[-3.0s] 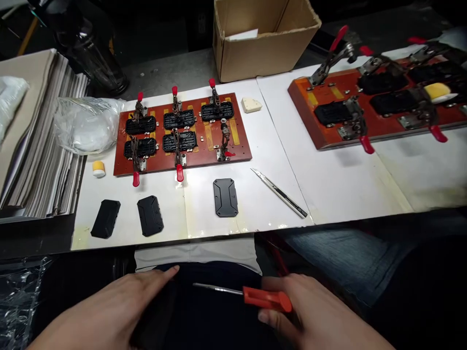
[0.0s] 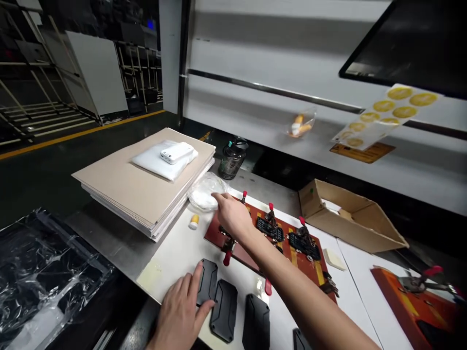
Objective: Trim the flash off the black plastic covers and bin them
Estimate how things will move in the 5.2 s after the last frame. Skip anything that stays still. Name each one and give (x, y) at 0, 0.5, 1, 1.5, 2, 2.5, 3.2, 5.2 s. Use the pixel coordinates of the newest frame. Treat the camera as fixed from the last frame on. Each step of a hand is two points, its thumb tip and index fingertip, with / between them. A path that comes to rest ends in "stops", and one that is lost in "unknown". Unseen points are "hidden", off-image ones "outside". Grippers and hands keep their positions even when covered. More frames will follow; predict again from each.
black plastic cover: (207, 282) (204, 284) (204, 284) (204, 284) (203, 286) (194, 278) (171, 272) hidden
small clear plastic bag: hidden (210, 206) (213, 269) (204, 283) (171, 262) (169, 257) (169, 272) hidden
left hand: (208, 298)/(203, 263) (183, 268)/(187, 256) (193, 266)/(175, 250) (201, 279)/(199, 277) (167, 266)/(168, 271) (179, 263)/(181, 266) (178, 294)/(194, 297) unknown
right hand: (224, 204)/(216, 198) (210, 204)/(213, 201) (223, 258)/(221, 255) (212, 282)/(214, 250) (210, 293)/(210, 265) (201, 280)/(206, 300) (182, 298)/(179, 282) (212, 190)/(212, 189)

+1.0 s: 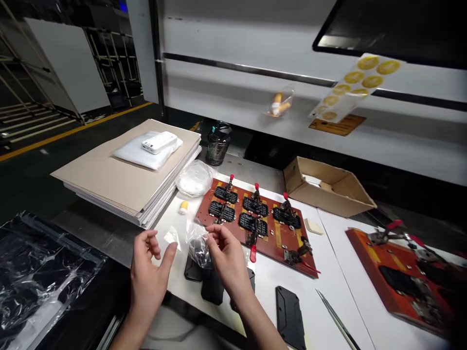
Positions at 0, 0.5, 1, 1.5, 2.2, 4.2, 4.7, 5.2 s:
black plastic cover: (194, 266) (194, 266) (192, 261) (181, 253) (159, 251) hidden hidden hidden
small clear plastic bag: (198, 243) (190, 257) (161, 245) (158, 239) (157, 252) hidden hidden hidden
small clear plastic bag: hidden hidden hidden hidden hidden (195, 175) (191, 187) (195, 223)
left hand: (178, 242)/(162, 232) (187, 253)/(186, 253) (157, 248)/(159, 253) (167, 243)/(170, 246) (167, 269)/(182, 269) unknown
right hand: (206, 233)/(206, 231) (198, 255)/(198, 227) (199, 266)/(199, 243) (188, 254)/(194, 270) (170, 271)/(168, 259) (198, 176)/(199, 175) (193, 183)/(194, 185) (214, 234)/(208, 229)

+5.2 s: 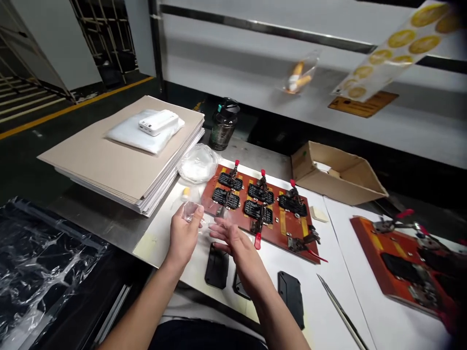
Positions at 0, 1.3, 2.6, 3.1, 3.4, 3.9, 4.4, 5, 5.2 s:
black plastic cover: (217, 265) (217, 265) (195, 257) (190, 243) (197, 237) (66, 290) hidden hidden hidden
small clear plastic bag: (200, 212) (186, 258) (173, 239) (201, 264) (195, 244) (55, 296) hidden hidden hidden
small clear plastic bag: hidden hidden hidden hidden (140, 265) outside outside outside outside
left hand: (204, 206)/(203, 210) (176, 251)/(176, 247) (179, 245)/(180, 248) (194, 268)/(208, 268) (164, 255)/(167, 273) (17, 294)/(29, 311) unknown
right hand: (221, 224)/(213, 218) (206, 270)/(206, 254) (202, 255)/(210, 273) (205, 268)/(195, 245) (199, 251)/(194, 253) (133, 308)/(126, 289) (142, 309)/(136, 289) (150, 321)/(144, 311) (144, 303)/(139, 299)

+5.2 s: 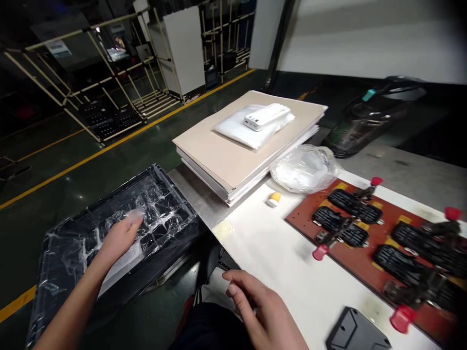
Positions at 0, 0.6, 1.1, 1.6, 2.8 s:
black plastic cover: (358, 333) (358, 333) (358, 333) (358, 333) (356, 345)
small clear plastic bag: (134, 218) (275, 271) (302, 290) (293, 278) (267, 263)
left hand: (150, 223)/(146, 235) (271, 261)/(279, 276) (278, 266)/(275, 272) (265, 245)/(260, 240) (270, 272)/(264, 280)
right hand: (230, 282)/(222, 274) (303, 277)/(288, 282) (346, 299)/(333, 314) (329, 302)/(322, 309) outside/(369, 316)

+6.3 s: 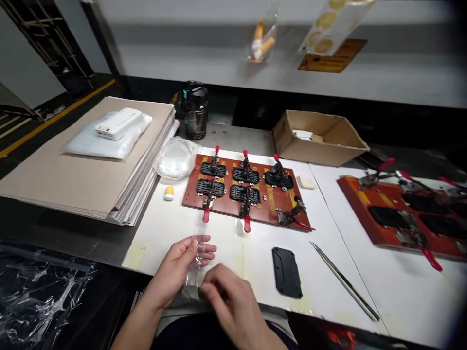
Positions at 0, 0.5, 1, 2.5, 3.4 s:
small clear plastic bag: (195, 270) (225, 275) (172, 264) (185, 237) (192, 260)
left hand: (199, 238)/(210, 239) (219, 268)/(216, 270) (175, 249)/(168, 251) (202, 259)/(202, 248) (192, 257)/(191, 266)
right hand: (206, 280)/(204, 283) (221, 238)/(236, 249) (178, 311)/(186, 252) (193, 247)/(201, 255) (289, 278)/(283, 246)

